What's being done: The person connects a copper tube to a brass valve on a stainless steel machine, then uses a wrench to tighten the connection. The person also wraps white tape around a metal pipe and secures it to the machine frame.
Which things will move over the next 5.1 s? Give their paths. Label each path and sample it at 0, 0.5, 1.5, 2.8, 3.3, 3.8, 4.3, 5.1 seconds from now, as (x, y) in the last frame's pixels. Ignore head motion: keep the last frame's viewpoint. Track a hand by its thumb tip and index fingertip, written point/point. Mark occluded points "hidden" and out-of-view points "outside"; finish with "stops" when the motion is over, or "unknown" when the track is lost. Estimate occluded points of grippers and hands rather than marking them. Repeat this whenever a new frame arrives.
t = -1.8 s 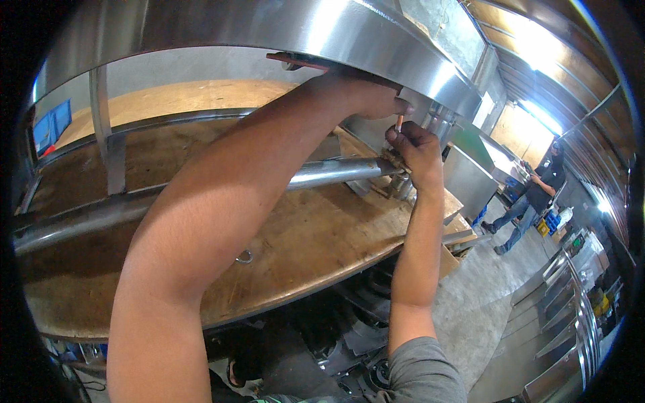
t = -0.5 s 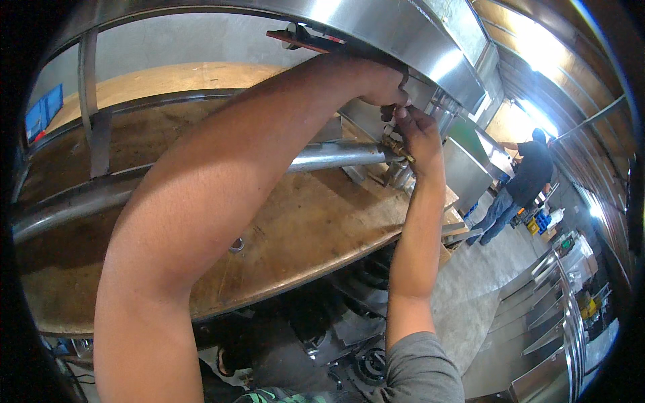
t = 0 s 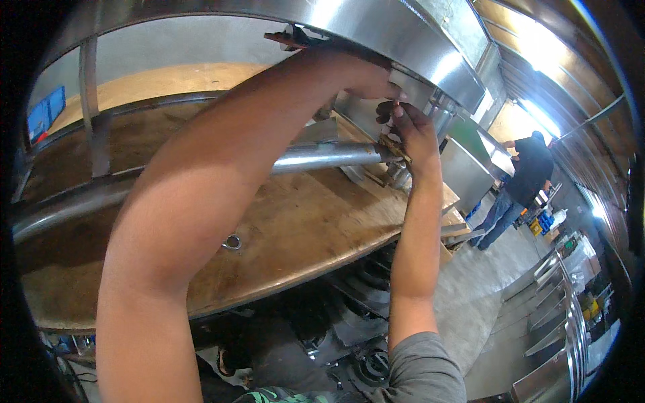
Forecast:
black and red burner plate: (331, 45) (319, 56) (321, 55) (324, 47) (327, 48) (332, 55) (332, 52) (340, 50)
left hand: (403, 98)/(386, 82) (374, 60)/(358, 42) (370, 67)/(359, 42) (381, 83)/(365, 68) (385, 82)/(367, 70) (394, 84)/(381, 73) (392, 84)/(379, 78) (404, 91)/(384, 85)
right hand: (393, 107)/(382, 106) (382, 79)/(376, 83) (382, 77)/(370, 81) (389, 86)/(380, 95) (388, 88)/(381, 96) (388, 106)/(383, 103) (388, 121)/(386, 111) (388, 125)/(386, 110)

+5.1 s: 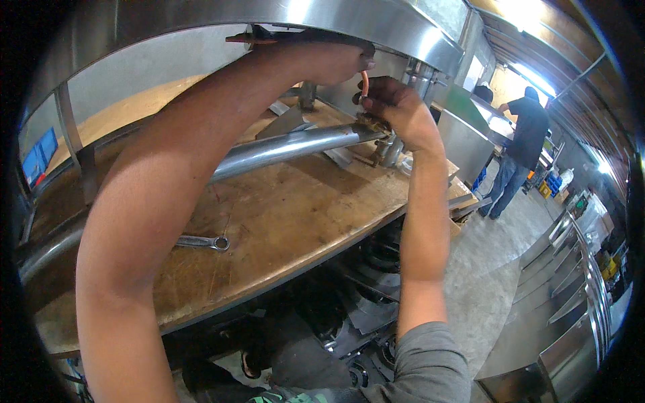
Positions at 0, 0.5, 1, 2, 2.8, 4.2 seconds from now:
left hand: (375, 66)/(356, 64) (369, 65)/(359, 65) (373, 66)/(357, 60) (371, 61)/(367, 55) (370, 69)/(359, 50) (363, 69)/(351, 59)
right hand: (365, 103)/(361, 88) (366, 105)/(363, 90) (366, 100)/(365, 98) (363, 103)/(373, 104) (362, 101)/(371, 93) (361, 103)/(368, 98)

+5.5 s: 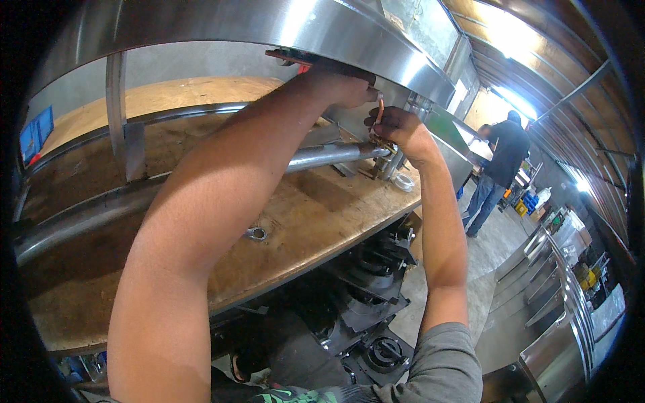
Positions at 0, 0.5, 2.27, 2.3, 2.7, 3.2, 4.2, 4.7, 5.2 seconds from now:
bent copper tube: (381, 107) (381, 107) (376, 99) stops
steel combination wrench: (253, 233) (253, 233) (235, 230) (234, 229) (324, 219) (456, 165) (363, 146) (441, 159) (408, 140)
left hand: (379, 97)/(365, 83) (375, 98)/(363, 84) (365, 92)/(354, 79) (364, 91)/(352, 79) stops
right hand: (371, 125)/(372, 120) (373, 125)/(373, 120) (257, 249)/(260, 233) (259, 245)/(262, 230) (359, 214)/(362, 205) (493, 186)/(482, 181) (328, 168)/(336, 152) (449, 163)/(445, 154) (427, 138)/(424, 132)

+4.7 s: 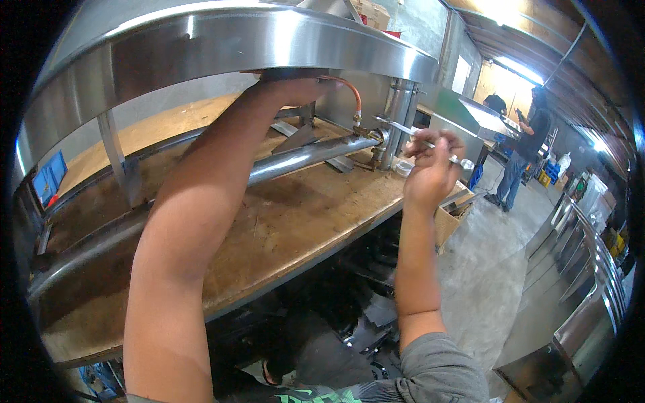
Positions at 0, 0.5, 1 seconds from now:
steel combination wrench: (421, 138) (398, 126) (346, 148)
right hand: (437, 141)/(432, 132) (420, 120)/(416, 115) (346, 159)/(347, 155)

